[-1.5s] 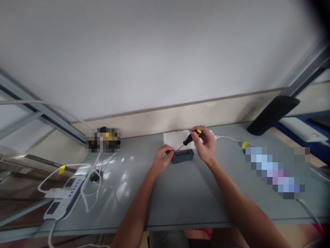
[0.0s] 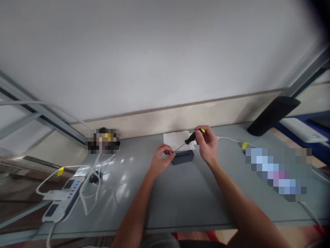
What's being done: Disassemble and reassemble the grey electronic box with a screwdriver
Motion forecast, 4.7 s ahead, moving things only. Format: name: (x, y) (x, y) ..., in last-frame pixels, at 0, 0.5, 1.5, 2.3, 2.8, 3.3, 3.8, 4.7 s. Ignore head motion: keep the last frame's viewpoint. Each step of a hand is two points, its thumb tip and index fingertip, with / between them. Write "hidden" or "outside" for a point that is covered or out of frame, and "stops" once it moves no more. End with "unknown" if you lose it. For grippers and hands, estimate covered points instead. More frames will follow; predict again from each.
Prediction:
black and yellow screwdriver: (192, 138) (192, 138) (185, 140) (178, 144) (189, 138) (205, 143) (202, 151) (222, 182)
grey electronic box: (183, 158) (183, 158) (183, 158) (181, 158) (183, 158) (182, 158) (180, 159) (185, 164)
left hand: (175, 153)/(173, 154) (175, 153)/(173, 154) (174, 153)/(174, 155) (174, 153)/(171, 156) (174, 153)/(174, 155) (180, 161)/(179, 154) (176, 155)/(174, 155) (179, 160)/(182, 157)
right hand: (197, 131)/(195, 131) (197, 131)/(195, 131) (188, 138)/(184, 130) (182, 144)/(174, 139) (190, 131)/(195, 132) (209, 134)/(204, 134) (204, 142)/(201, 141) (226, 185)/(227, 181)

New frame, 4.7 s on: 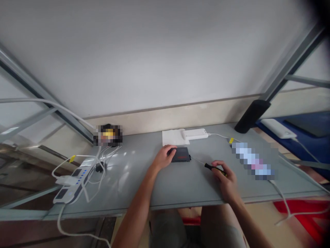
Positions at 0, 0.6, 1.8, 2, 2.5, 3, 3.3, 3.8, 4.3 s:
black and yellow screwdriver: (210, 167) (207, 170) (211, 169) (210, 169) (199, 171) (199, 167) (194, 157) (196, 158) (199, 160)
left hand: (175, 150)/(178, 149) (177, 161)/(178, 150) (173, 159)/(180, 149) (173, 160)/(181, 150) (172, 154)/(180, 147) (172, 155)/(180, 147) (174, 161)/(181, 147) (174, 159)/(181, 148) (169, 150)/(175, 146)
right hand: (213, 169)/(214, 166) (209, 170)/(210, 170) (215, 169)/(218, 170) (212, 169)/(214, 170) (203, 173)/(201, 174) (201, 168)/(200, 169) (195, 156)/(195, 157) (198, 158)/(199, 156) (202, 159)/(202, 159)

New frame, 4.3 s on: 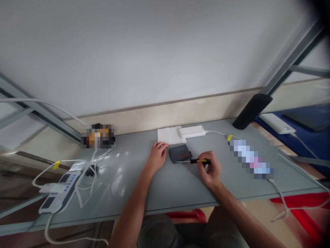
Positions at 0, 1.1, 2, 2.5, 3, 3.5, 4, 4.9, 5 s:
black and yellow screwdriver: (196, 161) (182, 137) (184, 135) (198, 130) (198, 129) (199, 129) (198, 131) (183, 134) (183, 134)
grey electronic box: (180, 153) (180, 153) (180, 153) (182, 153) (177, 145) (177, 144) (173, 147) stops
left hand: (165, 150)/(171, 145) (165, 141)/(166, 141) (165, 140)/(166, 138) (185, 162)/(186, 148) (176, 142)/(178, 143) (180, 146)/(179, 140) (175, 147)/(176, 142) (166, 139)/(167, 138) (164, 139)/(166, 139)
right hand: (199, 161)/(200, 161) (182, 136)/(184, 135) (186, 134)/(189, 132) (204, 125)/(202, 125) (205, 124)/(203, 122) (207, 124)/(205, 120) (203, 125)/(202, 123) (189, 132)/(188, 130) (189, 131)/(188, 130)

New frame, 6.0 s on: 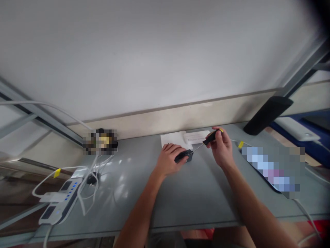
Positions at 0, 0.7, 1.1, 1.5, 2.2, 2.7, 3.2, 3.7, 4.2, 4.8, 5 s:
black and yellow screwdriver: (210, 138) (201, 137) stops
right hand: (217, 132)/(212, 129) (200, 131)/(199, 125) (203, 129)/(202, 124) (205, 131)/(204, 126) (205, 131)/(204, 126) (205, 131)/(204, 127) (204, 132)/(203, 128) stops

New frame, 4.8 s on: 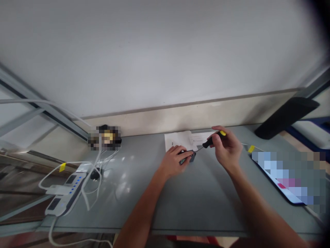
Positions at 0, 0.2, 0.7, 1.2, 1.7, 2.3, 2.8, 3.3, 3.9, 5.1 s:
black and yellow screwdriver: (209, 142) (209, 142) (207, 138) (207, 137) (208, 140) (208, 141) (208, 143) (208, 142) (210, 137) (204, 148)
right hand: (212, 136)/(211, 129) (211, 136)/(211, 130) (213, 139)/(208, 130) (215, 136)/(211, 128) (220, 137)/(210, 132) (212, 139)/(214, 135) (211, 138)/(214, 136) (213, 138)/(212, 134) (221, 133)/(214, 128) (205, 148)/(205, 145)

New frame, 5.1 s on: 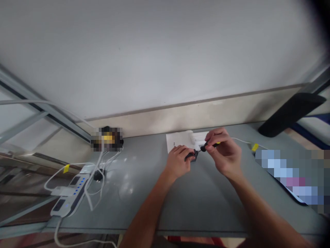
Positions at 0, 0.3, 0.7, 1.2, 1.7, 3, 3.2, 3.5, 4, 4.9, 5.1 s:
black and yellow screwdriver: (206, 147) (209, 140) (209, 140) (211, 139) (211, 137) (210, 135) (210, 135) (213, 134) (217, 138) (206, 150) (206, 152)
grey electronic box: (191, 156) (191, 156) (191, 156) (191, 157) (191, 158) (187, 157) (187, 157) (189, 159) (196, 165) (194, 159) (194, 163)
left hand: (193, 156)/(194, 155) (192, 156)/(194, 155) (193, 156)/(194, 155) (195, 157)/(195, 153) (195, 155)/(195, 154) (172, 145)/(173, 145) (174, 144)/(175, 144) (187, 161)/(186, 154) (198, 174)/(199, 158) (190, 151)/(192, 157) (188, 150)/(190, 155)
right hand: (207, 147)/(207, 144) (219, 139)/(212, 135) (217, 138)/(212, 132) (212, 136)/(215, 129) (218, 135)/(220, 128) (215, 130)/(219, 126) (217, 129)/(219, 125) (218, 128)/(220, 124) (221, 128)/(221, 126) (199, 155)/(196, 155) (198, 157)/(196, 158)

